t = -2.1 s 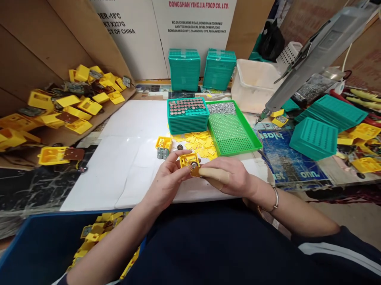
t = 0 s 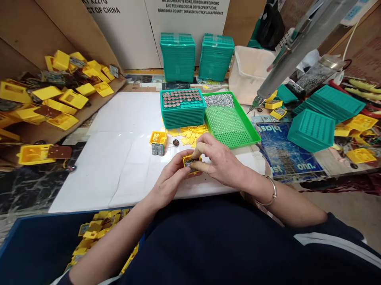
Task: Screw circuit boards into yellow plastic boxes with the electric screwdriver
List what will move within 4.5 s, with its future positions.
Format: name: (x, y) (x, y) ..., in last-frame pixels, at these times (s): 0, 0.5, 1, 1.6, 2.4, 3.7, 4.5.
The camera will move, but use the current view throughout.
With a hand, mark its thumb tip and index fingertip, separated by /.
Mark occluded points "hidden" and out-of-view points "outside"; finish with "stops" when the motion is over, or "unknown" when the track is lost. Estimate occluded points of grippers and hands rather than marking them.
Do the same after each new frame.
gray electric screwdriver: (295, 46) (295, 46) (295, 46) (296, 66) (297, 69) (309, 74) (312, 74)
yellow plastic box: (191, 164) (195, 166) (197, 163) (216, 164) stops
small circuit board: (190, 165) (194, 165) (197, 163) (216, 164) stops
left hand: (191, 167)/(194, 151) (197, 169)/(200, 155) (196, 163)/(198, 154) (215, 162)/(219, 156) stops
right hand: (191, 163)/(196, 162) (195, 164)/(202, 164) (285, 135)/(284, 96) (255, 90)/(256, 90) (254, 94)/(258, 94) (240, 121)/(233, 125) (243, 124)/(234, 128)

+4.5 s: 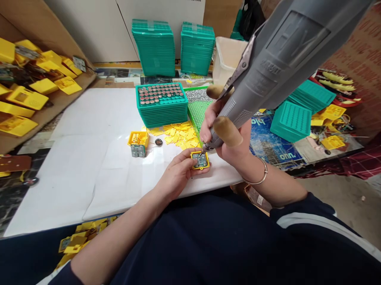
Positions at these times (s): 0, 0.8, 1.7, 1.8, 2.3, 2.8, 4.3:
gray electric screwdriver: (280, 59) (279, 60) (282, 63) (289, 63) (292, 66) (288, 70) (266, 21)
yellow plastic box: (200, 161) (200, 161) (200, 161) (199, 160) (198, 160) (199, 160) (154, 160)
left hand: (201, 159)/(203, 151) (199, 160)/(202, 151) (199, 160)/(203, 150) (198, 160)/(202, 150) (198, 159)/(202, 150) (199, 160)/(201, 151) (158, 155)/(160, 153)
right hand: (216, 118)/(211, 123) (218, 117)/(209, 124) (203, 129)/(200, 128) (217, 126)/(208, 127) (220, 126)/(211, 125) (214, 129)/(206, 124) (213, 117)/(227, 77)

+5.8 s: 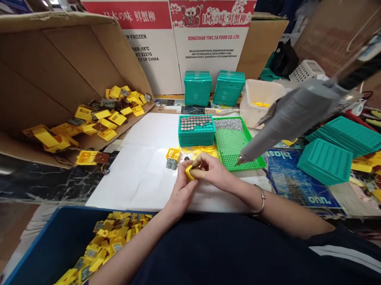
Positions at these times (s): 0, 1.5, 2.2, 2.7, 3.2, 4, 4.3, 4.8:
yellow plastic box: (190, 172) (183, 180) (180, 185) (192, 183) (196, 182) (199, 184) stops
left hand: (200, 179)/(195, 163) (186, 186)/(187, 174) (182, 179)/(185, 174) (194, 179)/(196, 174) (200, 184)/(200, 174) (203, 188)/(205, 177) stops
right hand: (192, 173)/(194, 170) (181, 180)/(191, 175) (190, 150)/(181, 145) (203, 183)/(202, 181) (203, 181)/(201, 177) (202, 183)/(197, 175) (202, 184)/(198, 174) (204, 182)/(203, 175)

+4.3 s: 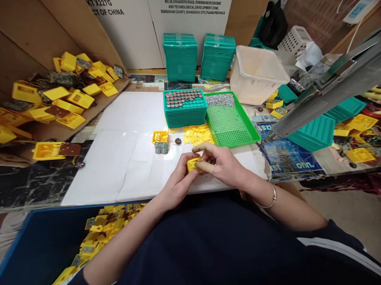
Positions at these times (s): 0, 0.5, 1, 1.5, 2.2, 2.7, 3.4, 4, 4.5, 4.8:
gray electric screwdriver: (330, 85) (330, 85) (289, 45) (297, 64) (327, 47) (283, 71) (271, 65) (310, 41) stops
yellow plastic box: (193, 165) (196, 165) (209, 165) (208, 163) (207, 159) (206, 160) (206, 161) hidden hidden hidden
yellow plastic box: (160, 138) (160, 138) (160, 138) (160, 138) (160, 138) (160, 138) (160, 138) (160, 138) (155, 136) (160, 162)
small circuit board: (161, 148) (161, 148) (161, 148) (161, 148) (161, 148) (161, 148) (161, 148) (161, 148) (170, 138) (168, 152)
small round black speaker: (178, 141) (178, 141) (178, 141) (178, 141) (178, 141) (178, 141) (178, 141) (178, 141) (182, 150) (184, 155)
yellow plastic battery cover: (193, 164) (196, 163) (209, 163) (208, 161) (207, 157) (206, 157) (206, 158) hidden hidden hidden
left hand: (200, 169)/(201, 159) (201, 168)/(202, 158) (220, 161)/(215, 157) (216, 157)/(213, 156) (210, 156)/(209, 151) (208, 156)/(208, 152) (212, 156)/(211, 154) (133, 138)/(145, 137) (157, 144)/(153, 140) (173, 161)/(163, 162)
right hand: (197, 164)/(192, 154) (199, 162)/(198, 154) (242, 88)/(249, 74) (256, 90)/(252, 93) (263, 92)/(246, 96) (223, 123)/(216, 130) (214, 135)/(211, 135) (182, 136)/(176, 133) (177, 128)/(179, 129) (189, 158)/(189, 162)

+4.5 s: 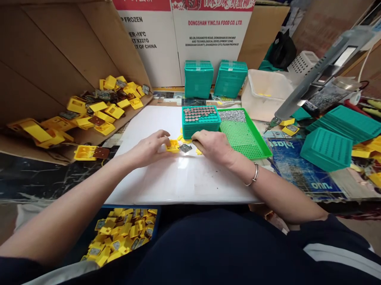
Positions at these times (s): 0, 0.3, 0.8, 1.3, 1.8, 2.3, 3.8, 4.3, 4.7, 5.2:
gray electric screwdriver: (318, 75) (318, 75) (318, 75) (318, 75) (318, 75) (318, 75) (318, 75) (318, 75) (305, 89) (306, 97)
yellow plastic box: (173, 146) (176, 170) (178, 173) (199, 170) (197, 169) (197, 171) (200, 168) (203, 170) (221, 172) (222, 173)
small circuit board: (185, 148) (183, 160) (184, 161) (201, 158) (201, 158) (207, 158) (201, 169) (202, 170) (220, 173) (220, 173)
small round black speaker: (195, 159) (197, 165) (200, 174) (203, 172) (201, 173) (199, 174) hidden hidden hidden hidden
left hand: (175, 153)/(170, 149) (187, 169)/(177, 170) (178, 180)/(181, 164) (205, 180)/(198, 165) (206, 173)/(198, 161) (204, 176)/(200, 163) (202, 171)/(205, 159) (203, 170)/(206, 161) (223, 171)/(225, 165) (223, 171)/(225, 165)
right hand: (194, 140)/(194, 140) (202, 168)/(201, 172) (202, 175)/(201, 175) (205, 174)/(203, 173) (206, 173)/(204, 177) (209, 164)/(204, 151) (202, 168)/(203, 170) (256, 148)/(285, 124) (268, 109)/(266, 104) (270, 110)/(269, 109)

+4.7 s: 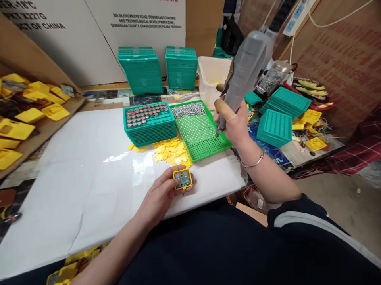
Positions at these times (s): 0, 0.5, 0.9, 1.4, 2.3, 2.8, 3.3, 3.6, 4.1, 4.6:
gray electric screwdriver: (243, 75) (247, 83) (262, 62) (216, 94) (229, 74) stops
yellow plastic box: (182, 179) (183, 179) (183, 178) (182, 179) (153, 183) (149, 185) (141, 185) (146, 185) (148, 186) (141, 186)
left hand: (182, 179)/(187, 168) (182, 178)/(187, 168) (181, 178)/(185, 168) (181, 180)/(185, 168) (158, 177)/(157, 173) (143, 181)/(153, 174) (148, 192)/(140, 174) (156, 189)/(146, 173) (145, 182)/(148, 174) (144, 188)/(140, 175)
right hand: (213, 101)/(214, 95) (217, 102)/(219, 99) (217, 99)/(218, 100) (165, 156)/(170, 151) (215, 147)/(253, 115) (139, 120)/(141, 125) (135, 167)/(134, 168) (146, 178)/(144, 178) (141, 153)/(140, 153) (130, 129)/(133, 132)

